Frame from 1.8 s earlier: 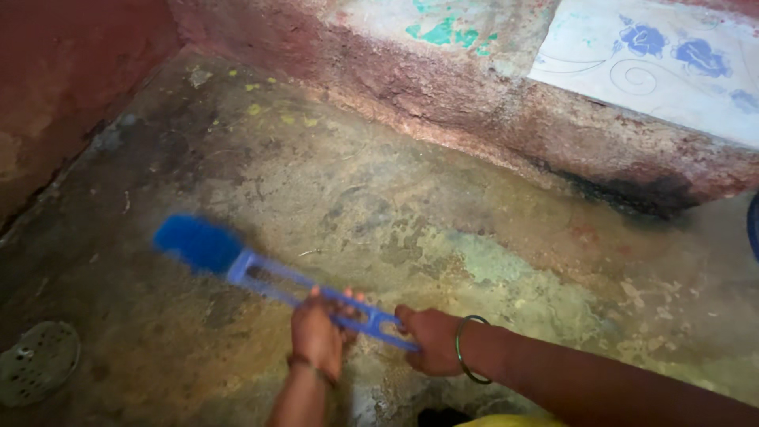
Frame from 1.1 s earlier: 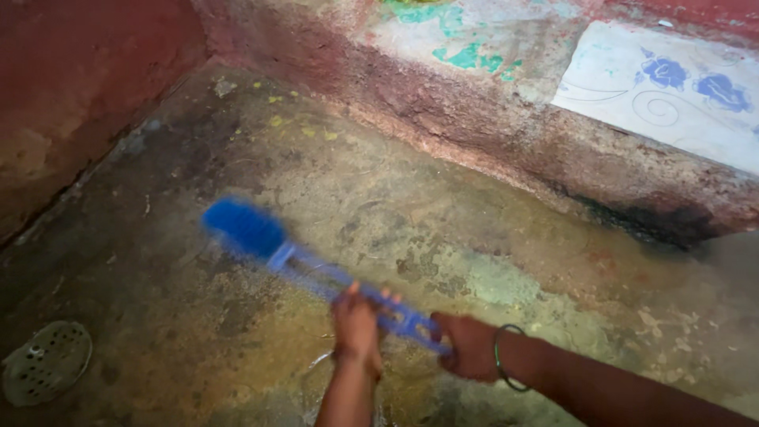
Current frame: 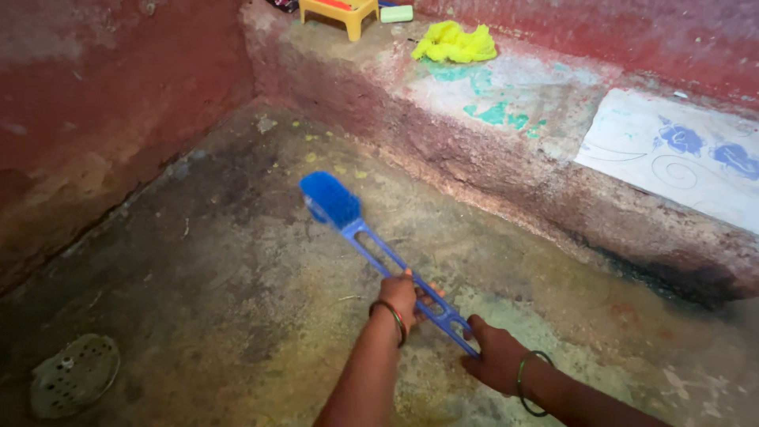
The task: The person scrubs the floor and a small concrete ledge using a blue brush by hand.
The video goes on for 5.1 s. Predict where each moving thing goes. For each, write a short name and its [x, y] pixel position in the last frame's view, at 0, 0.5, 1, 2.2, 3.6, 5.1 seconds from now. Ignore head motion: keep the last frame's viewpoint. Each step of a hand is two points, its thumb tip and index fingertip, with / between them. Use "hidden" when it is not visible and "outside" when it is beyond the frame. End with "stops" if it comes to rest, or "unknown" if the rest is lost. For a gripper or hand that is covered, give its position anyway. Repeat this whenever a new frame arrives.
blue long-handled scrub brush: [384, 257] [303, 355] [346, 268] [301, 274] [162, 306] [646, 169]
left hand: [408, 270]/[420, 277] [343, 357]/[348, 356] [373, 279]/[379, 275] [331, 290]/[330, 277] [211, 310]/[214, 293] [663, 169]/[654, 193]
right hand: [461, 360]/[465, 334] outside/[429, 397] [428, 368]/[431, 341] [382, 376]/[378, 344] [257, 387]/[254, 368] [706, 276]/[715, 283]

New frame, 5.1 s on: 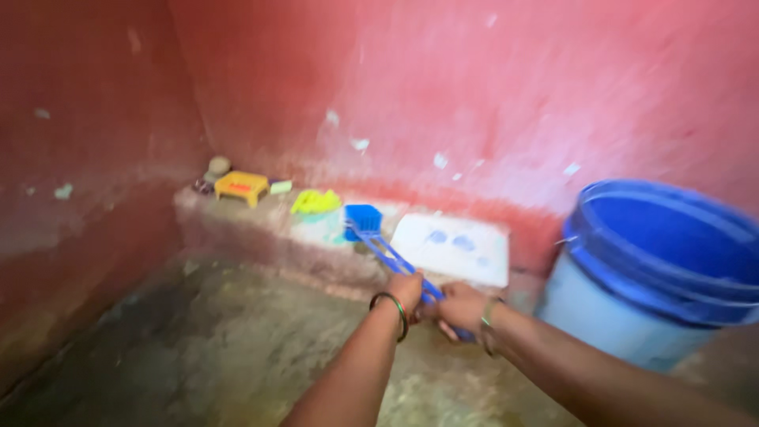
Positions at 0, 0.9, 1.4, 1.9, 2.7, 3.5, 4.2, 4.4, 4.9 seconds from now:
blue long-handled scrub brush: [396, 263] [475, 246] [468, 251] [422, 256] [383, 264] [388, 257] [397, 267] [376, 262] [444, 256]
left hand: [417, 260]/[420, 274] [472, 262]/[477, 271] [454, 264]/[459, 275] [438, 275]/[440, 282] [414, 275]/[417, 289] [405, 276]/[408, 293] [408, 289]/[412, 302] [391, 286]/[392, 298] [450, 278]/[443, 298]
right hand: [419, 314]/[428, 317] [468, 275]/[477, 289] [454, 275]/[458, 283] [433, 296]/[432, 270] [406, 320]/[402, 318] [395, 288]/[390, 301] [406, 295]/[400, 296] [387, 291]/[382, 301] [431, 287]/[424, 295]

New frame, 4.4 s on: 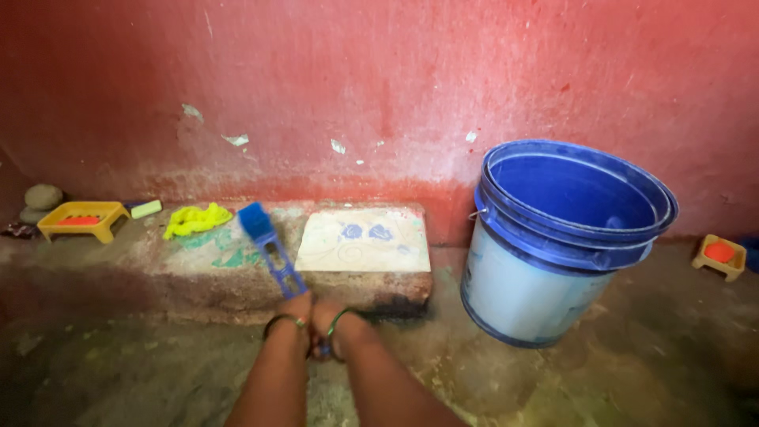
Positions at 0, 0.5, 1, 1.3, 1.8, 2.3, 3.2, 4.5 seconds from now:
blue long-handled scrub brush: [285, 275] [356, 256] [344, 260] [377, 258] [384, 255] [388, 264] [393, 258] [329, 264]
left hand: [307, 295]/[310, 306] [366, 277]/[362, 299] [372, 272]/[370, 294] [360, 263]/[362, 288] [355, 269]/[354, 282] [389, 262]/[397, 263] [408, 256]/[410, 256] [348, 270]/[352, 270]
right hand: [301, 307]/[297, 321] [347, 291]/[341, 302] [367, 290]/[366, 301] [396, 288]/[393, 296] [410, 268]/[413, 280] [420, 300]/[410, 285] [419, 303]/[436, 303] [357, 335]/[353, 297]

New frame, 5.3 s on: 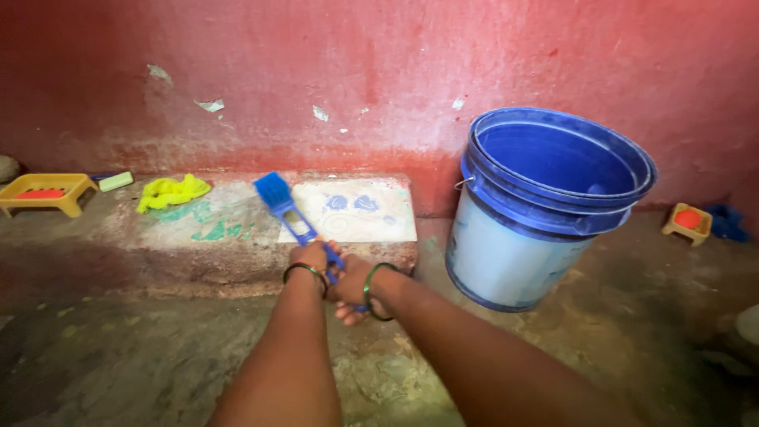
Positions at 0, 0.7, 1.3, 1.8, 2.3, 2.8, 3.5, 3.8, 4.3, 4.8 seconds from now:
blue long-handled scrub brush: [308, 240] [306, 239] [360, 226] [306, 238] [314, 232] [368, 225] [358, 222] [291, 229] [309, 235] [295, 229]
left hand: [324, 239]/[330, 240] [316, 242]/[324, 252] [362, 238]/[364, 253] [321, 233]/[329, 246] [332, 235]/[338, 244] [380, 233]/[375, 248] [369, 230]/[361, 244] [323, 237]/[335, 248] [337, 248]/[341, 253] [307, 246]/[317, 245]
right hand: [324, 294]/[328, 283] [308, 293]/[311, 289] [346, 266]/[352, 263] [328, 281]/[343, 286] [338, 278]/[333, 267] [365, 264]/[365, 266] [357, 269]/[356, 273] [335, 267]/[339, 277] [340, 273]/[344, 286] [347, 251]/[352, 259]

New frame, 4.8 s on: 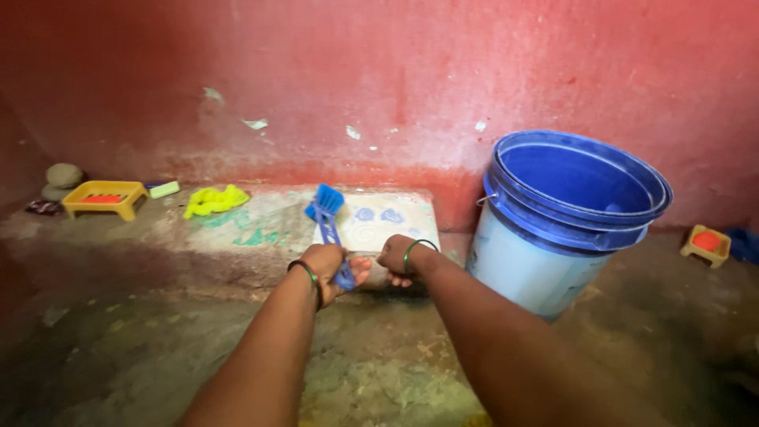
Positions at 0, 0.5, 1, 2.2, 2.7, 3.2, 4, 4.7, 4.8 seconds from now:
blue long-handled scrub brush: [332, 238] [340, 231] [360, 229] [358, 264] [383, 255] [368, 263] [342, 243] [317, 241] [300, 249]
left hand: [342, 254]/[351, 253] [351, 250]/[363, 244] [378, 234]/[389, 233] [362, 288]/[371, 297] [378, 288]/[384, 288] [392, 286]/[400, 292] [362, 269]/[372, 273] [339, 267]/[347, 270] [338, 264]/[347, 267]
right hand: [378, 260]/[382, 267] [352, 213]/[362, 208] [337, 217]/[344, 226] [337, 254]/[365, 225] [371, 248]/[400, 227] [345, 258]/[361, 234] [332, 265]/[345, 247] [311, 266]/[325, 231] [298, 276]/[296, 241]

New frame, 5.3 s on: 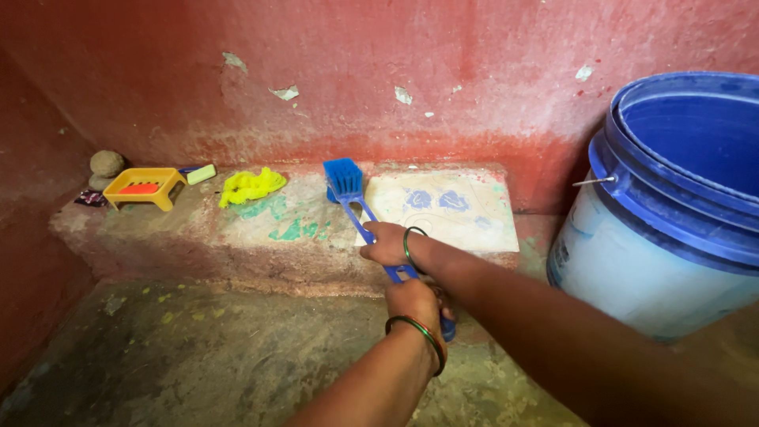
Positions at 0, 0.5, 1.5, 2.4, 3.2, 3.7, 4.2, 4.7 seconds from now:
blue long-handled scrub brush: [382, 247] [418, 258] [455, 264] [417, 266] [381, 258] [412, 249] [400, 246] [374, 254]
left hand: [419, 283]/[428, 283] [437, 301]/[446, 309] [455, 311]/[462, 315] [450, 303]/[462, 310] [406, 283]/[431, 297] [412, 275]/[431, 291] [380, 262]/[408, 292] [379, 271]/[415, 297]
right hand: [361, 252]/[366, 223] [398, 260]/[410, 244] [432, 263]/[445, 246] [396, 268]/[401, 251] [367, 273]/[371, 246] [396, 253]/[407, 230] [381, 246]/[398, 224] [360, 264]/[364, 234]

